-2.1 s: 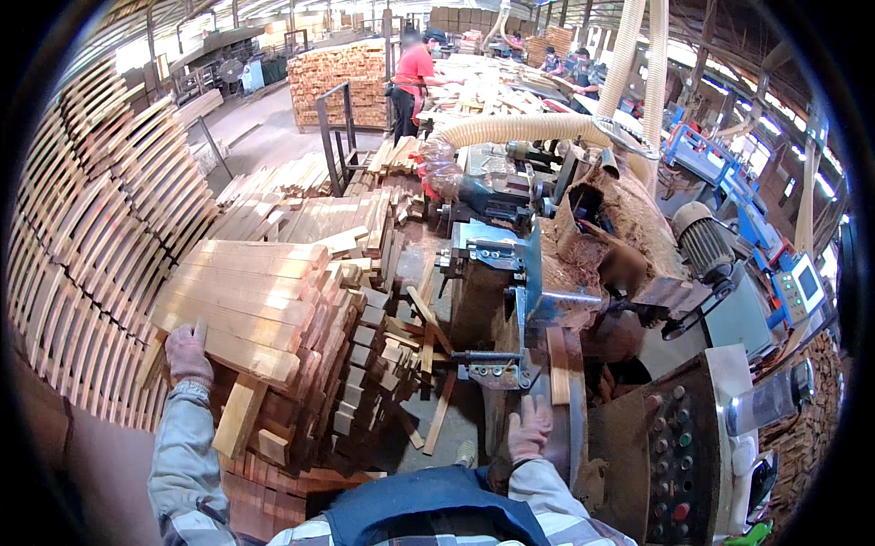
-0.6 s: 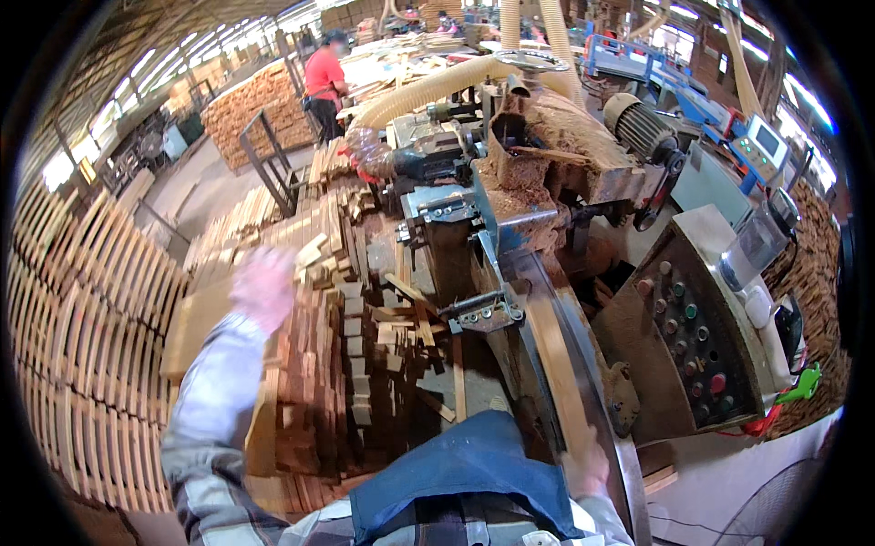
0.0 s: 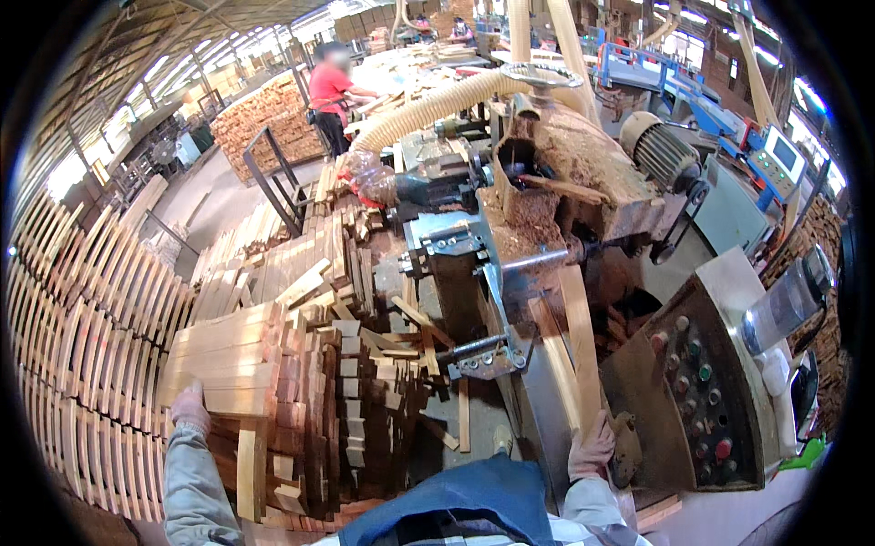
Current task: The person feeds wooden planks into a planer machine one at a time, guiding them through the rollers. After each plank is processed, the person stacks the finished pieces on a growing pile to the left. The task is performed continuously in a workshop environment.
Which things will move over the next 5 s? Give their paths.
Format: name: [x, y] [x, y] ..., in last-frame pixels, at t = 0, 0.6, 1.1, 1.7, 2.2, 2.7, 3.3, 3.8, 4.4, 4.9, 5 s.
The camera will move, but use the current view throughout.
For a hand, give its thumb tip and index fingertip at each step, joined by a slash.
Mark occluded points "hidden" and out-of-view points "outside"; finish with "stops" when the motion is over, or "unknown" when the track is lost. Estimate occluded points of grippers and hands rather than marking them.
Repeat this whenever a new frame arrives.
wooden plank: [555, 358] [547, 316] hidden hidden hidden hidden hidden hidden hidden hidden hidden
wooden plank: [582, 348] [570, 430] [573, 399] [536, 337] hidden hidden hidden hidden hidden hidden hidden
wooden plank: [212, 408] [212, 408] [221, 406] [254, 358] [492, 347] [570, 415] [542, 319] hidden hidden hidden hidden
wooden plank: [212, 399] [212, 399] [219, 395] [245, 354] [498, 344] [584, 415] [559, 329] [573, 417] [553, 339] hidden hidden
wooden plank: hidden hidden hidden hidden hidden hidden hidden [230, 322] [287, 280] [499, 311] [537, 363]
wooden plank: hidden hidden hidden hidden hidden hidden hidden [231, 313] [292, 270] [508, 309] [545, 362]
left hand: [198, 414]/[195, 392] [209, 419]/[199, 385] [204, 411]/[203, 381] [260, 357]/[268, 326] [356, 294]/[363, 263] [250, 297]/[243, 312] [254, 302]/[241, 314] [248, 298]/[239, 315] [347, 305]/[334, 305] [538, 390]/[542, 358] [540, 387]/[538, 355]
right hand: [576, 436]/[606, 413] [570, 497]/[592, 478] [581, 473]/[593, 453] [471, 374]/[474, 344] [510, 446]/[541, 410] [580, 495]/[605, 474] [561, 411]/[587, 391] [570, 495]/[591, 473] [507, 364]/[514, 353] [515, 435]/[552, 396] [551, 466]/[581, 437]

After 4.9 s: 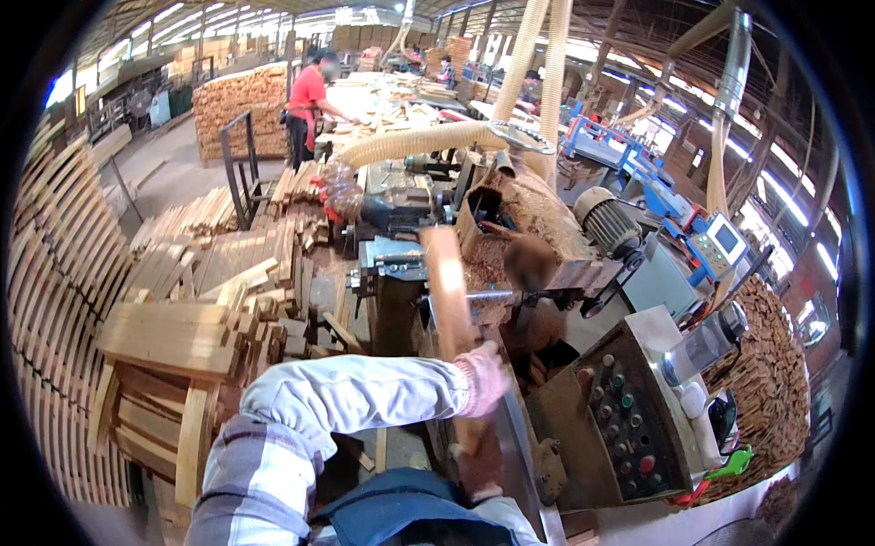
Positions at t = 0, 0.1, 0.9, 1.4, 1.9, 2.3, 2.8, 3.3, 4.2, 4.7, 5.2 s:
wooden plank: [454, 334] [483, 385] [492, 392] hidden hidden hidden hidden hidden hidden hidden hidden
wooden plank: [462, 334] [490, 384] [521, 376] [490, 402] [500, 426] [489, 369] [477, 344] hidden hidden hidden hidden
wooden plank: hidden hidden [158, 358] [158, 358] [158, 358] [165, 359] [216, 336] [369, 317] [494, 402] hidden hidden
wooden plank: hidden hidden [159, 348] [159, 348] [159, 348] [166, 349] [218, 324] [380, 312] [531, 388] [498, 407] [496, 399]
left hand: [484, 406]/[488, 380] [492, 400]/[492, 372] [144, 368]/[143, 336] [143, 371]/[141, 331] [135, 348]/[140, 330] [147, 359]/[148, 333] [212, 328]/[226, 300] [388, 377]/[423, 361] [168, 361]/[165, 319] [171, 354]/[166, 311] [173, 341]/[169, 295]
right hand: [454, 449]/[491, 417] [484, 484]/[513, 459] [507, 458]/[537, 446] [494, 485]/[520, 469] [503, 497]/[517, 482] [477, 418]/[491, 401] [420, 411]/[427, 386] [397, 438]/[430, 395] [508, 469]/[540, 455] [501, 490]/[527, 473] [504, 466]/[516, 452]

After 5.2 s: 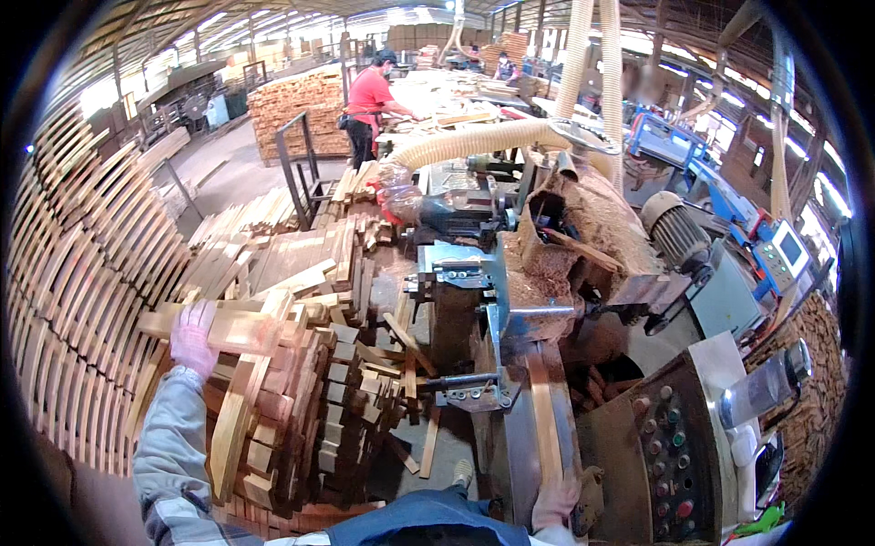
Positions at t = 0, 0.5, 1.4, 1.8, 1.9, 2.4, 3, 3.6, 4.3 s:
wooden plank: [544, 416] [533, 389] hidden hidden hidden hidden hidden hidden hidden
wooden plank: [212, 336] [342, 303] [547, 433] [531, 369] hidden hidden hidden hidden hidden
wooden plank: [212, 325] [344, 298] [576, 429] [555, 367] [547, 407] [548, 463] [542, 382] hidden hidden
wooden plank: [222, 325] [222, 325] [222, 325] [222, 325] [222, 325] [222, 325] [229, 327] [225, 327] [297, 301]
wooden plank: [223, 315] [223, 315] [223, 315] [223, 315] [223, 315] [223, 315] [230, 317] [227, 316] [310, 291]
left hand: [215, 346]/[212, 302] [373, 354]/[366, 341] [220, 338]/[222, 300] [224, 336]/[220, 303] [223, 336]/[220, 303] [228, 335]/[224, 304] [227, 336]/[223, 304] [232, 330]/[229, 300] [344, 360]/[363, 337]
right hand: [544, 486]/[558, 473] [450, 409]/[467, 374] [547, 513]/[581, 503] [535, 456]/[567, 441] [529, 490]/[559, 475] [538, 529]/[561, 513] [507, 441]/[525, 423] [469, 467]/[482, 453] [343, 416]/[379, 364]

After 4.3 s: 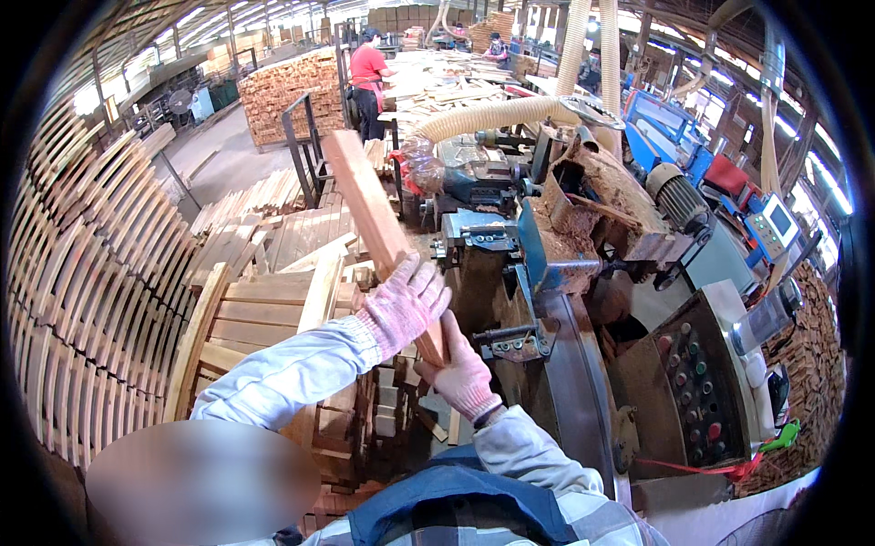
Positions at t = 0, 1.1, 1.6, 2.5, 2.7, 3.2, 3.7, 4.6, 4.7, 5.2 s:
wooden plank: [383, 251] [574, 395] hidden hidden hidden hidden hidden hidden hidden hidden
wooden plank: [391, 243] [596, 392] [576, 345] [571, 349] [579, 338] hidden hidden hidden hidden hidden
wooden plank: [191, 341] [188, 307] [233, 234] [300, 227] [399, 217] [576, 330] [585, 408] [566, 308] [566, 308] hidden
wooden plank: [200, 341] [197, 308] [254, 233] [362, 213] [455, 210] [581, 331] [591, 404] [578, 439] [581, 421] [577, 335]
wooden plank: [314, 307] [314, 307] [314, 307] [314, 307] [314, 307] [314, 307] [314, 307] [328, 341] [328, 337] [348, 291]
wooden plank: [325, 307] [325, 307] [325, 307] [325, 307] [325, 307] [325, 307] [325, 307] [354, 339] [355, 334] [402, 280]
left hand: [422, 311]/[439, 287] [181, 369]/[159, 342] [228, 292]/[212, 257] [327, 233]/[312, 229] [433, 258]/[416, 251] [551, 370]/[542, 314] [328, 350]/[295, 305] [319, 365]/[288, 326] [319, 362]/[288, 324] [354, 289]/[332, 262]
right hand: [418, 369]/[450, 314] [581, 466]/[608, 452] [574, 419]/[598, 401] [578, 395]/[584, 388] [539, 358]/[543, 347] [555, 439]/[590, 409] [581, 484]/[607, 469] [578, 505]/[592, 493] [580, 490]/[592, 476] [562, 373]/[568, 363]

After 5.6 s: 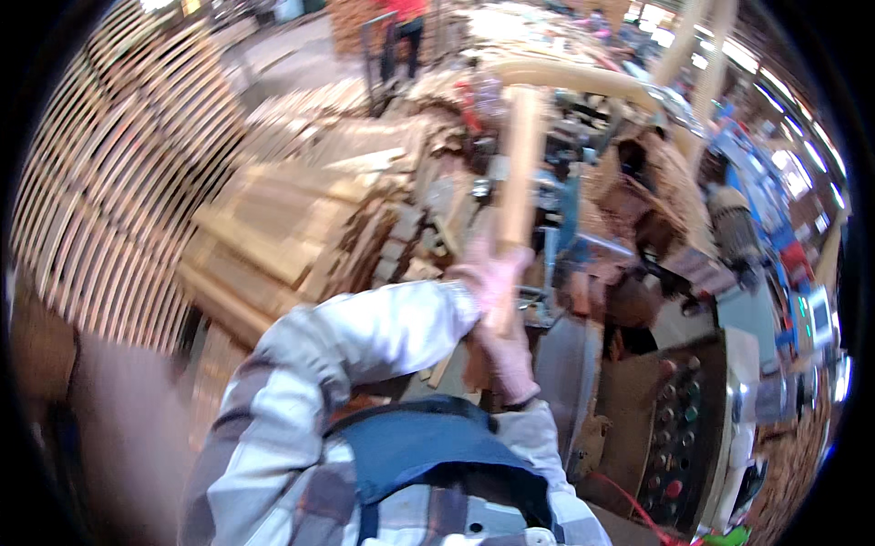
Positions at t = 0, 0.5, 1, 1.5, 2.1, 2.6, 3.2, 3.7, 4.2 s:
wooden plank: [509, 232] [556, 432] [575, 356] [582, 288] hidden hidden hidden hidden hidden
wooden plank: [517, 232] [566, 426] [605, 358] [563, 367] [568, 343] [598, 312] hidden hidden hidden
wooden plank: hidden hidden [225, 329] [232, 317] [204, 321] [324, 218] [548, 403] [566, 382] [575, 320]
wooden plank: hidden hidden [231, 315] [237, 308] [212, 312] [337, 211] [554, 407] [589, 387] [604, 304]
left hand: [529, 258]/[509, 225] [380, 224]/[363, 188] [200, 301]/[203, 299] [218, 297]/[218, 290] [197, 281]/[208, 275] [322, 219]/[315, 210] [472, 282]/[467, 247] [215, 235]/[202, 240] [228, 258]/[231, 260]
right hand: [479, 329]/[499, 300] [533, 468]/[566, 453] [560, 421]/[591, 418] [531, 442]/[561, 432] [552, 404]/[570, 396] [485, 316]/[500, 293] [516, 477]/[541, 465] [542, 454]/[575, 447] [563, 376]/[595, 370]

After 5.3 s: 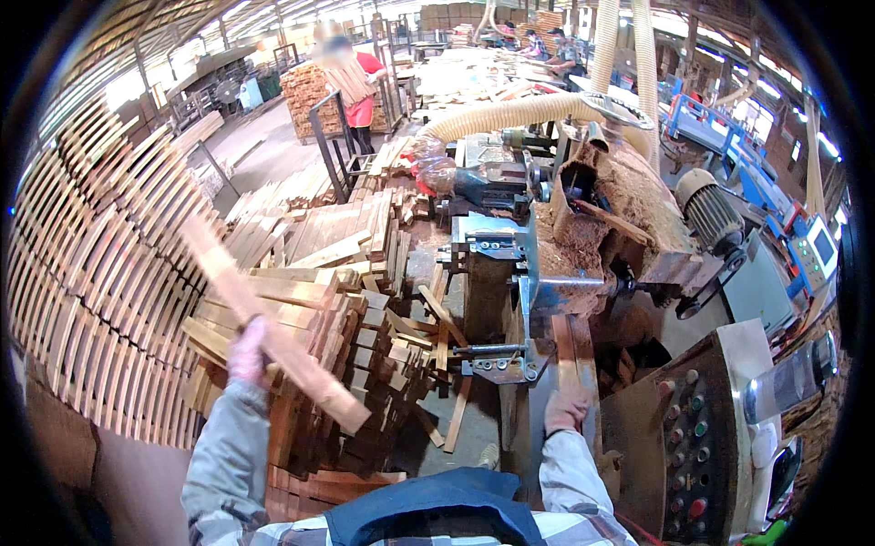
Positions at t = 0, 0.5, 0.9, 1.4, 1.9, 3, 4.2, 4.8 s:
wooden plank: [566, 355] [547, 339] hidden hidden hidden hidden hidden hidden
wooden plank: [267, 334] [466, 340] [560, 481] [568, 378] [555, 328] hidden hidden hidden
wooden plank: [272, 328] [471, 338] [573, 477] [608, 362] [563, 429] [549, 354] hidden hidden
wooden plank: hidden [229, 365] [229, 365] [229, 365] [229, 365] [219, 384] [378, 345] [322, 328]
wooden plank: [208, 341] [208, 341] [208, 341] [208, 341] [208, 341] [208, 373] [401, 325] [564, 464]
left hand: [254, 324]/[256, 319] [480, 371]/[477, 359] [354, 330]/[348, 308] [207, 360]/[201, 362] [222, 363]/[225, 372] [220, 371]/[227, 373] [373, 342]/[380, 335] [303, 311]/[314, 309]
right hand: [552, 391]/[557, 389] [475, 446]/[511, 408] [548, 544]/[582, 527] [573, 441]/[600, 428] [549, 507]/[580, 490] [447, 397]/[448, 374] [424, 439]/[458, 399] [545, 532]/[562, 520]

